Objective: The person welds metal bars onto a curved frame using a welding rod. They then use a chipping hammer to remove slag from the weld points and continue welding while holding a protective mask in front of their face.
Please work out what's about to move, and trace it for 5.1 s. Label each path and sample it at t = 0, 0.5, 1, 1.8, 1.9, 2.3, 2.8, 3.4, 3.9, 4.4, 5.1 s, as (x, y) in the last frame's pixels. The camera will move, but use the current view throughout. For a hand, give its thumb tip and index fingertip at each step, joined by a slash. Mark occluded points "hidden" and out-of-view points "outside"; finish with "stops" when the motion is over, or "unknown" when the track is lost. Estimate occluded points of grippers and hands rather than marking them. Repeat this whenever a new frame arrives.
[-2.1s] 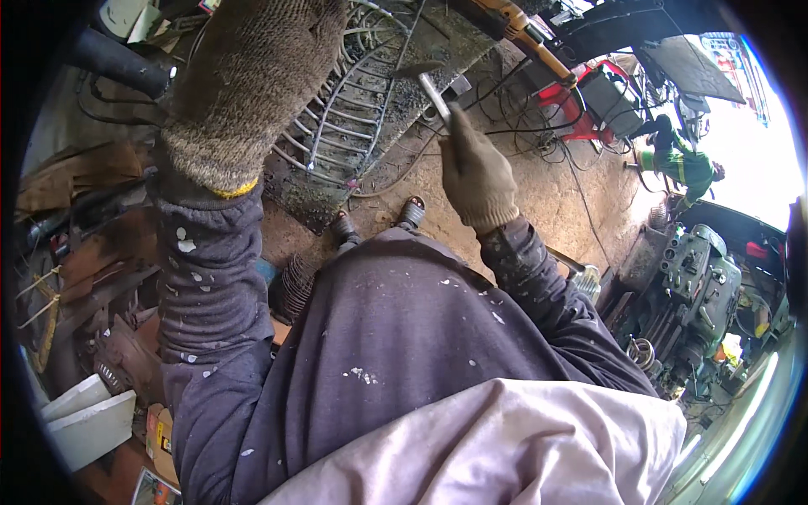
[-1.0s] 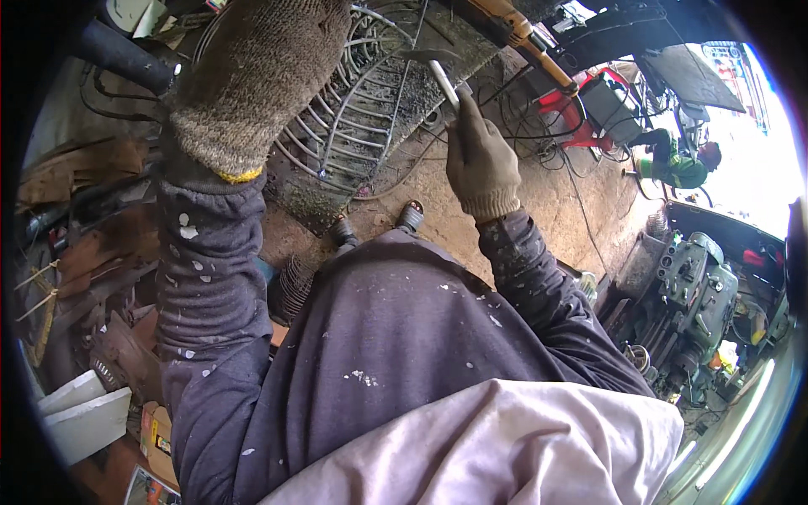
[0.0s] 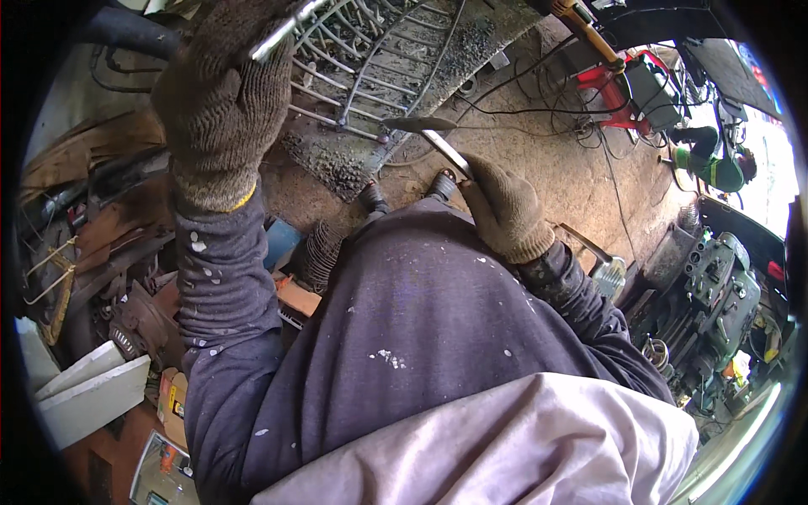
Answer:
curved metal wire basket frame: (369, 53) (351, 64) (351, 63) (358, 41) (354, 39) (366, 2) outside outside outside outside outside
T-shaped chipping hammer: (444, 148) (433, 163) (443, 165) (534, 111) (533, 105) (515, 97) (492, 22) (476, 30) stops
welding electrode holder with rod: hidden hidden hidden hidden hidden hidden hidden (689, 17) (646, 4) (718, 60) (669, 203)
left hand: (267, 21)/outside (297, 4)/outside (293, 3)/outside outside outside outside outside outside outside outside outside
right hand: (465, 187)/(463, 157) (457, 195)/(452, 162) (468, 194)/(464, 161) (517, 153)/(515, 129) (518, 146)/(517, 124) (504, 140)/(504, 118) (494, 52)/(484, 51) (636, 9)/(642, 5) outside/(657, 16) (711, 61)/(707, 59) (640, 203)/(645, 194)

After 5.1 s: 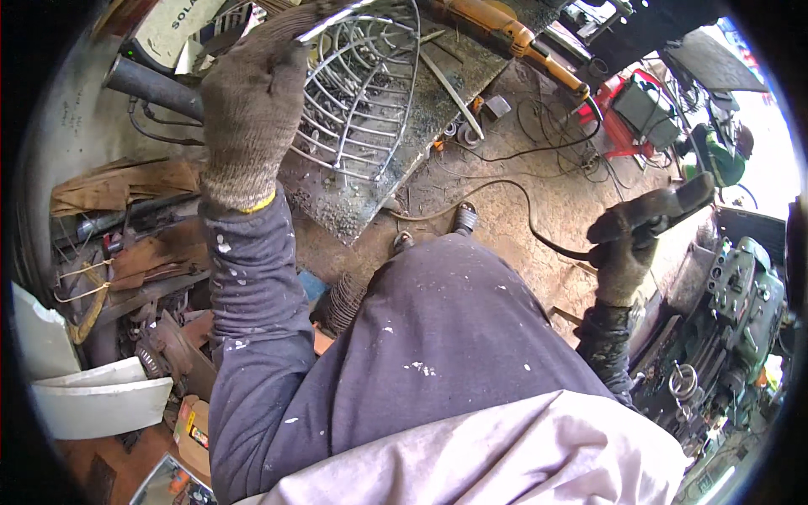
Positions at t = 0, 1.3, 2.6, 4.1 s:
curved metal wire basket frame: (353, 82) (348, 139) (339, 147) (343, 146)
welding electrode holder with rod: (650, 212) (526, 256) (512, 249) (516, 243)
left hand: (311, 44)/(311, 12) (323, 54)/(313, 30) (322, 65)/(324, 42) (323, 66)/(325, 41)
right hand: (623, 220)/(629, 211) (510, 275)/(518, 250) (506, 274)/(508, 244) (509, 275)/(512, 246)

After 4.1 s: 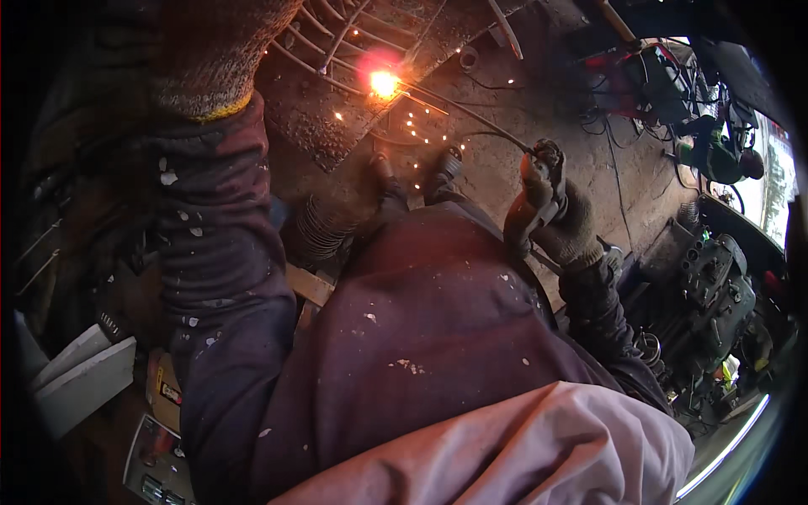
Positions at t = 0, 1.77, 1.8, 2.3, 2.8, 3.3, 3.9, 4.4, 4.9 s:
curved metal wire basket frame: (350, 25) (363, 24) (364, 24) (362, 22) (364, 21) (366, 6) outside outside outside
welding electrode holder with rod: (539, 189) (541, 186) (542, 187) (533, 179) (531, 179) (529, 179) (590, 177) (619, 192) (629, 179)
right hand: (521, 223)/(527, 190) (522, 217)/(534, 186) (520, 219)/(534, 189) (517, 213)/(529, 179) (516, 212)/(526, 178) (513, 208)/(526, 174) (567, 197)/(581, 176) (590, 191)/(601, 188) (602, 177)/(615, 166)

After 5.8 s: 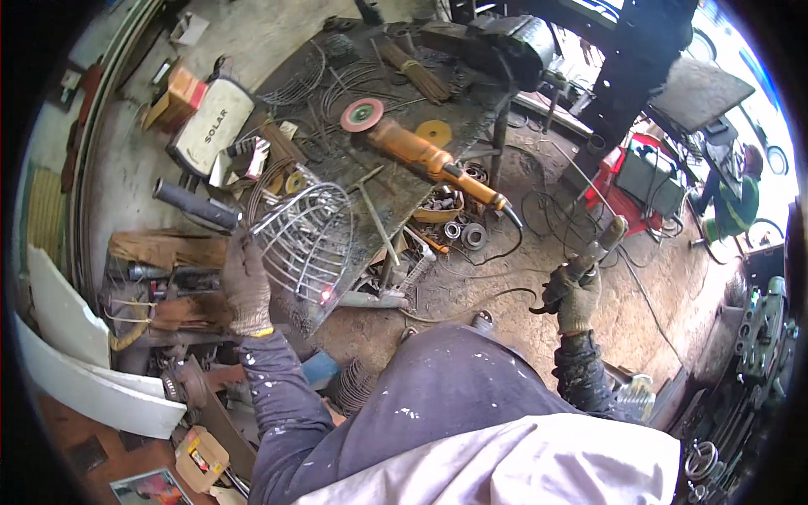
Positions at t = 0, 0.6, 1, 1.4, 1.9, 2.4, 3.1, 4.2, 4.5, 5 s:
curved metal wire basket frame: (303, 240) (304, 231) (312, 242) (303, 232) (293, 240) (294, 240) (304, 246) (294, 254) (298, 251) (298, 259)
T-shaped chipping hammer: (375, 217) (375, 217) (375, 217) (375, 217) (375, 217) (375, 217) (375, 217) (389, 212) (407, 247) (379, 301)
welding electrode holder with rod: (586, 259) (593, 250) (606, 240) (634, 143) (588, 39) (565, 43) (556, 51) hidden hidden hidden
left hand: (250, 241)/(248, 229) (251, 242)/(248, 233) (257, 237)/(255, 226) (257, 227)/(247, 213) (234, 227)/(228, 226) (239, 231)/(234, 223) (255, 234)/(247, 224) (263, 219)/(263, 202) (267, 217)/(267, 197) (271, 218)/(268, 211)
right hand: (562, 267)/(572, 257) (573, 256)/(583, 252) (583, 250)/(595, 239) (623, 158)/(626, 149) (575, 54)/(589, 58) (547, 51)/(570, 52) (540, 59)/(556, 58) (398, 243)/(413, 224) (415, 296)/(434, 271) (390, 326)/(391, 308)

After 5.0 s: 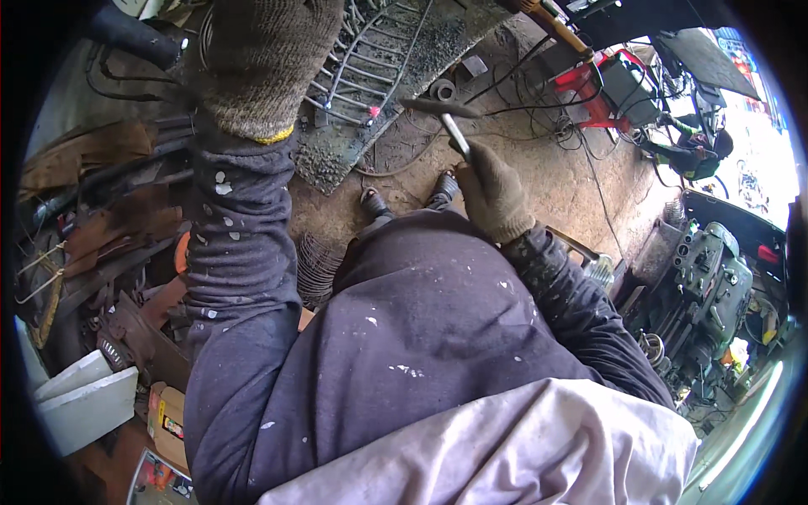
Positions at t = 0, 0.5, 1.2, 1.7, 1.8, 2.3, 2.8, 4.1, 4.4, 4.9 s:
T-shaped chipping hammer: (454, 133) (440, 140) (431, 147) (430, 145) (431, 159) (451, 155) (444, 140) (456, 133) (437, 132) (457, 138)
right hand: (463, 169)/(461, 144) (448, 165)/(445, 133) (445, 175)/(442, 140) (446, 173)/(443, 139) (443, 173)/(441, 139) (450, 170)/(450, 136) (450, 167)/(451, 133) (447, 163)/(448, 138) stops

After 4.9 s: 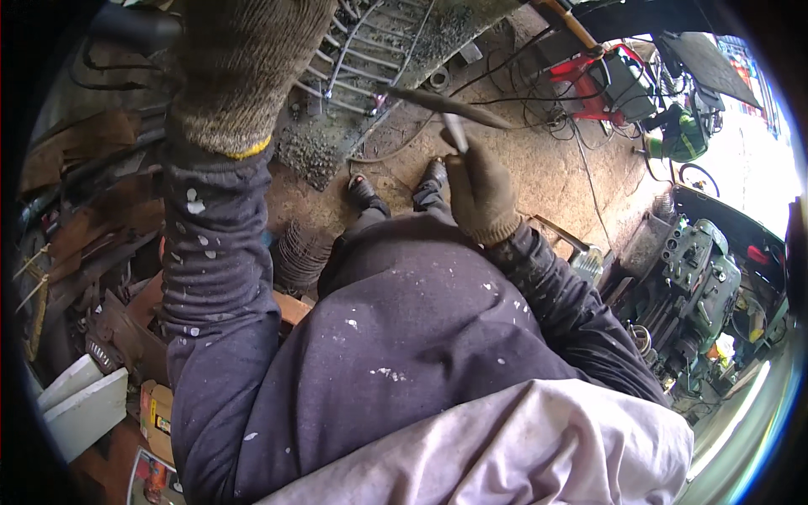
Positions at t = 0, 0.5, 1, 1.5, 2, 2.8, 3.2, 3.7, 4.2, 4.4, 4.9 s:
curved metal wire basket frame: (360, 38) (350, 38) (356, 29) (356, 33) (353, 38) (336, 49) (351, 43) (366, 33) (333, 28) (331, 24) (370, 15)
T-shaped chipping hammer: (456, 133) (422, 121) (455, 126) (476, 102) (488, 120) (420, 138) (439, 140) (503, 45) (489, 31) (499, 25) (501, 14)
right hand: (443, 158)/(445, 133) (439, 159)/(442, 133) (453, 157)/(454, 127) (461, 143)/(465, 117) (486, 146)/(473, 124) (440, 159)/(433, 139) (444, 163)/(444, 143) (501, 79)/(502, 66) (484, 13)/(490, 6) (483, 7)/(489, 1) (529, 90)/(534, 78)

